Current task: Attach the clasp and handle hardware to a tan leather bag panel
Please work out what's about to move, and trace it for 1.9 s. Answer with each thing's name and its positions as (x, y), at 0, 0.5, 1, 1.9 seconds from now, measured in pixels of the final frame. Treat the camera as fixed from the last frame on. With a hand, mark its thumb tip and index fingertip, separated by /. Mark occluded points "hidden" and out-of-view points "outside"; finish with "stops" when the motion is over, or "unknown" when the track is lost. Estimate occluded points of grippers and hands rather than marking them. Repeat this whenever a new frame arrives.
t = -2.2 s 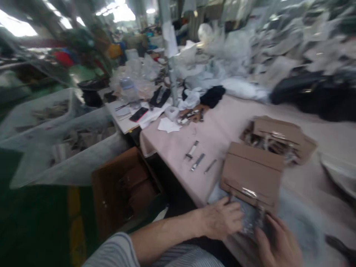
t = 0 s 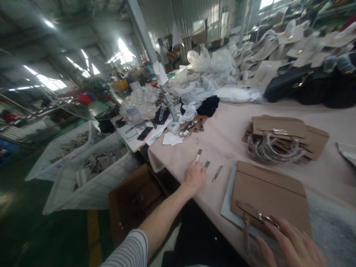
tan leather bag panel with handle and clasp: (271, 197) (275, 204) (270, 205) (277, 205)
two-pronged metal punch: (198, 157) (200, 158) (230, 176) (233, 181)
left hand: (205, 169)/(203, 167) (200, 165)/(196, 168) (244, 187)/(238, 184) (243, 186)/(241, 188)

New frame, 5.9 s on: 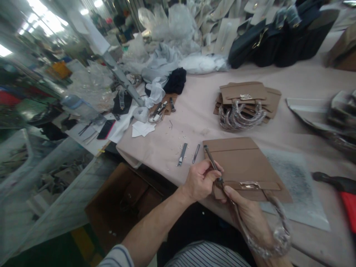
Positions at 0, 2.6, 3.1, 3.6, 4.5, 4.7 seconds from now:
tan leather bag panel with handle and clasp: (244, 169) (242, 178) (242, 173) stops
two-pronged metal punch: (213, 165) (227, 180) (227, 178) (225, 180) (251, 167) (246, 170)
red-handled claw hammer: (348, 202) hidden hidden hidden outside outside
left hand: (221, 171)/(223, 172) (227, 187)/(226, 185) (226, 188)/(226, 187) (226, 188)/(227, 185) (263, 172)/(260, 176) (258, 175)/(254, 179)

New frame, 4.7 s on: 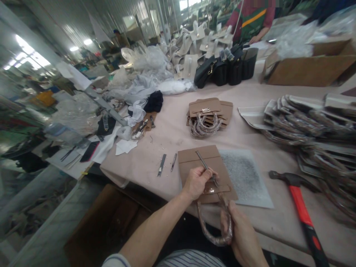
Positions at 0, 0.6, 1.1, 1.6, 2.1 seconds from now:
tan leather bag panel with handle and clasp: (207, 172) (203, 172) (199, 176) (196, 177) (193, 176)
two-pronged metal punch: (206, 168) (202, 165) (196, 172) stops
left hand: (212, 169)/(215, 174) (209, 168)/(212, 173) (201, 175)/(207, 178) (200, 179)/(206, 181) (203, 182)/(207, 181)
right hand: (228, 201)/(223, 218) (216, 195)/(214, 193) (212, 203)/(208, 199) (208, 202)/(204, 197) (207, 199)/(203, 197)

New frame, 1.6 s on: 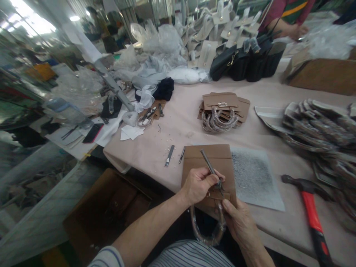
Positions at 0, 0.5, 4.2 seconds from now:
tan leather bag panel with handle and clasp: (210, 173) (206, 171) (199, 161)
two-pronged metal punch: (211, 170) (214, 170) (220, 172)

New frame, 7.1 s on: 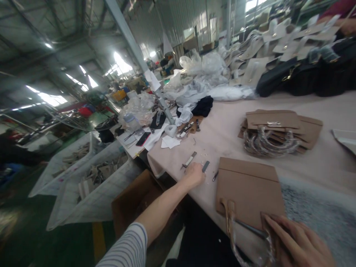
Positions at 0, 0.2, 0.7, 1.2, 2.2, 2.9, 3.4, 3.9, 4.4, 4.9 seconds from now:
flat steel chisel punch: (205, 168) (205, 167) (212, 177) (220, 182) (233, 199) (235, 199) (237, 201) stops
left hand: (205, 175)/(202, 173) (204, 175)/(202, 176) (218, 181)/(216, 181) (226, 190)/(226, 184) (239, 207)/(242, 205) (240, 205)/(244, 206) (242, 207)/(245, 207) stops

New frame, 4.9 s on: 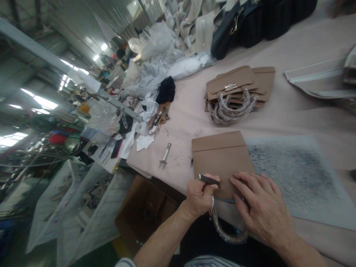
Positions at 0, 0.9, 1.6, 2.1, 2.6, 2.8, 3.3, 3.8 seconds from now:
flat steel chisel punch: (208, 180) (209, 181) (211, 181) (210, 180) (204, 175) (205, 177) (195, 171) (200, 174)
left hand: (215, 183)/(219, 182) (216, 185)/(220, 184) (217, 184)/(221, 183) (216, 184)/(219, 182) (210, 178)/(210, 176) (211, 179)/(210, 177) (201, 173)/(201, 173) (208, 180)/(207, 176)
right hand: (238, 192)/(231, 181) (239, 192)/(231, 181) (238, 192)/(231, 181) (237, 191)/(231, 181) (270, 222)/(247, 216) (262, 210)/(243, 208) (256, 210)/(233, 206) (212, 196)/(213, 201)

